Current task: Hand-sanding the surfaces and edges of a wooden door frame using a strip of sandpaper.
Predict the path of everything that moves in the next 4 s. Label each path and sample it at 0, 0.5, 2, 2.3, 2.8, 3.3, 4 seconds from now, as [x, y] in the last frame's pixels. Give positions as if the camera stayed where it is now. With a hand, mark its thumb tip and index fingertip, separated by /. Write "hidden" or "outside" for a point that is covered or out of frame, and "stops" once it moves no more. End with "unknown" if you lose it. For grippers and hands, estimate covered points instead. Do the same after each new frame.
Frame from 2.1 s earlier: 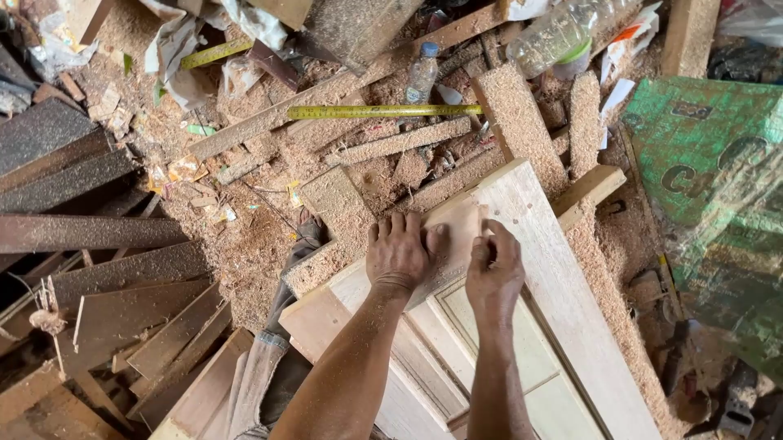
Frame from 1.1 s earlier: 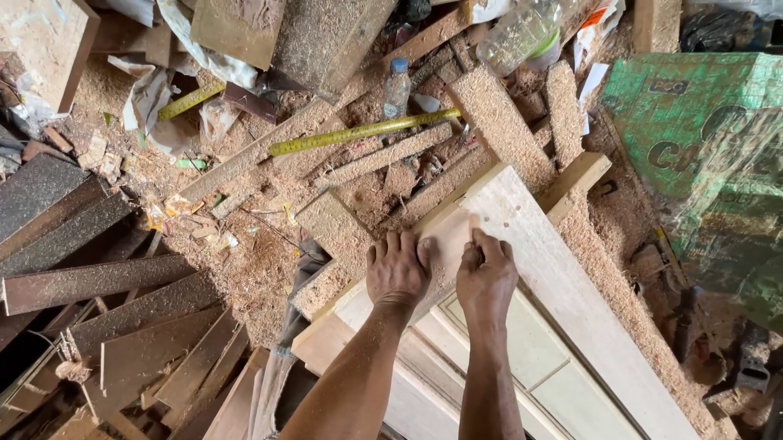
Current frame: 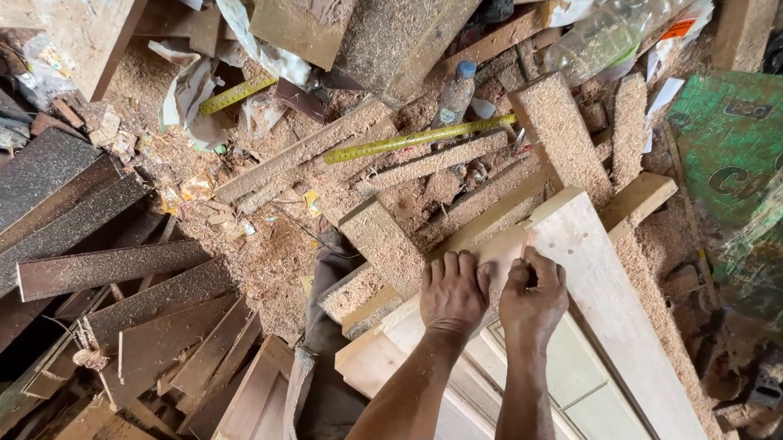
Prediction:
thin flat wooden stick: [529, 251] [523, 259] [549, 243] [553, 239] [548, 246] [562, 252] [550, 246]
right hand: [522, 264]/[528, 254] [523, 273]/[528, 261] [566, 249]/[543, 243] [579, 250]/[559, 245] [566, 260]/[547, 249] [576, 258]/[559, 246] [569, 258]/[555, 248]

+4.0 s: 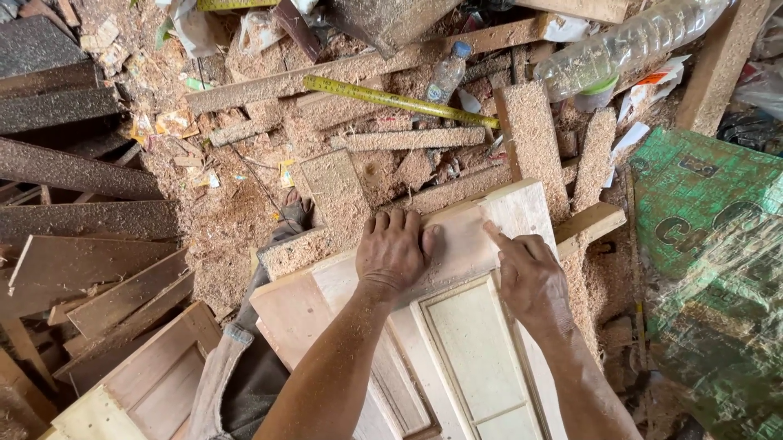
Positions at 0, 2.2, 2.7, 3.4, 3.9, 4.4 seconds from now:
thin flat wooden stick: [494, 233] outside outside outside outside outside
right hand: [509, 248]/[498, 237] outside outside outside outside outside

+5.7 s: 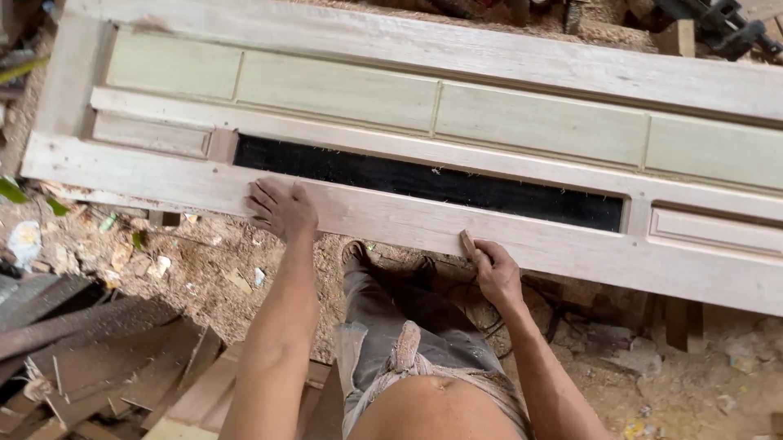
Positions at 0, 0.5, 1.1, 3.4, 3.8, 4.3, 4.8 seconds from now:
thin flat wooden stick: [470, 248] [461, 243] [471, 246] [436, 253] [334, 270] [257, 220] [247, 185]
left hand: [298, 183]/[260, 181] [300, 182]/[258, 180] [302, 181]/[259, 179] [299, 183]/[261, 178] [249, 291]/[239, 271] [214, 395]/[227, 401] [189, 316]/[190, 312]
right hand: [479, 248]/[473, 240] [467, 254]/[463, 242] [475, 257]/[469, 247] [437, 263]/[437, 252] [336, 279]/[337, 271] [258, 226]/[261, 216] [243, 192]/[251, 183]

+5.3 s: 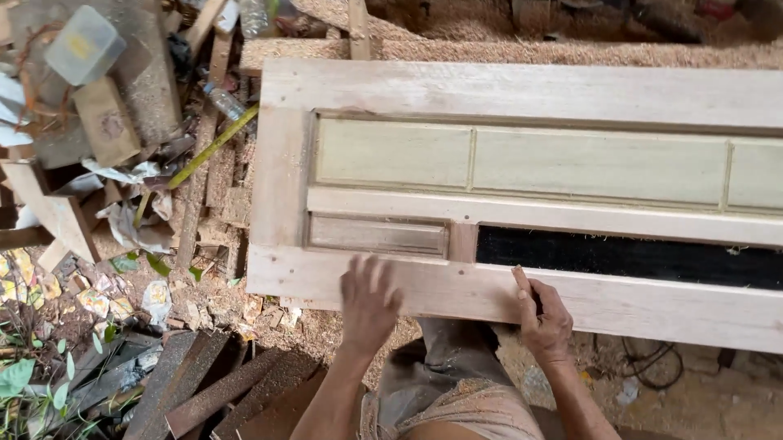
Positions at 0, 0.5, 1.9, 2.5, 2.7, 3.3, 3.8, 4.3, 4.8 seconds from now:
thin flat wooden stick: [524, 287] [520, 279] [482, 242] [459, 240] [467, 237] [470, 228] [465, 237] [468, 231] [505, 282]
left hand: [400, 288]/[390, 260] [459, 247]/[459, 205] [279, 254]/[245, 255] [277, 251]/[244, 254] [278, 251]/[243, 254] stops
right hand: [525, 292]/[527, 282] [522, 285]/[523, 278] [487, 257]/[490, 244] [462, 256]/[465, 232] [467, 256]/[466, 238] [476, 243]/[475, 230] [470, 255]/[468, 244] [474, 244]/[474, 234] [505, 276]/[496, 262]

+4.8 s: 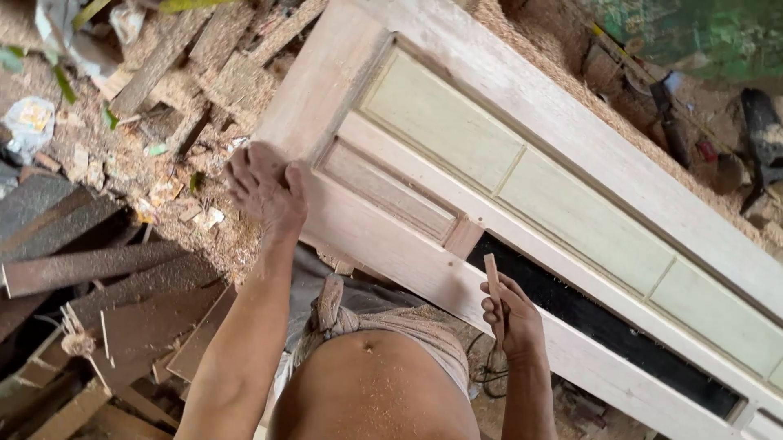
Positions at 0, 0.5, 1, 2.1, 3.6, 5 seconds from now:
thin flat wooden stick: [494, 293] [465, 270] [464, 256] [463, 252] [229, 24] outside
left hand: [292, 163]/[249, 146] [288, 162]/[247, 145] [292, 163]/[249, 145] [291, 160]/[248, 143] [256, 156]/[235, 138] [243, 144]/[232, 124]
right hand: [499, 289]/[493, 273] [476, 277]/[467, 267] [488, 250]/[456, 254] [483, 246]/[446, 250] [231, 32]/[240, 25] outside

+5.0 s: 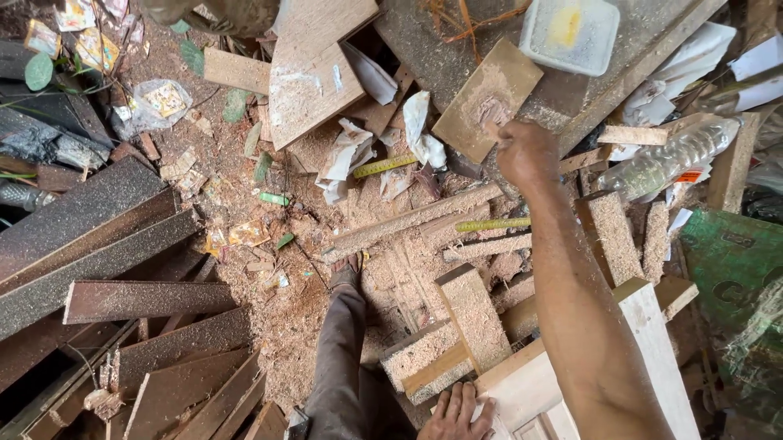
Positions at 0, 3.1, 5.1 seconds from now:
thin flat wooden stick: [497, 132] hidden outside
left hand: [496, 425]/[492, 398] outside outside

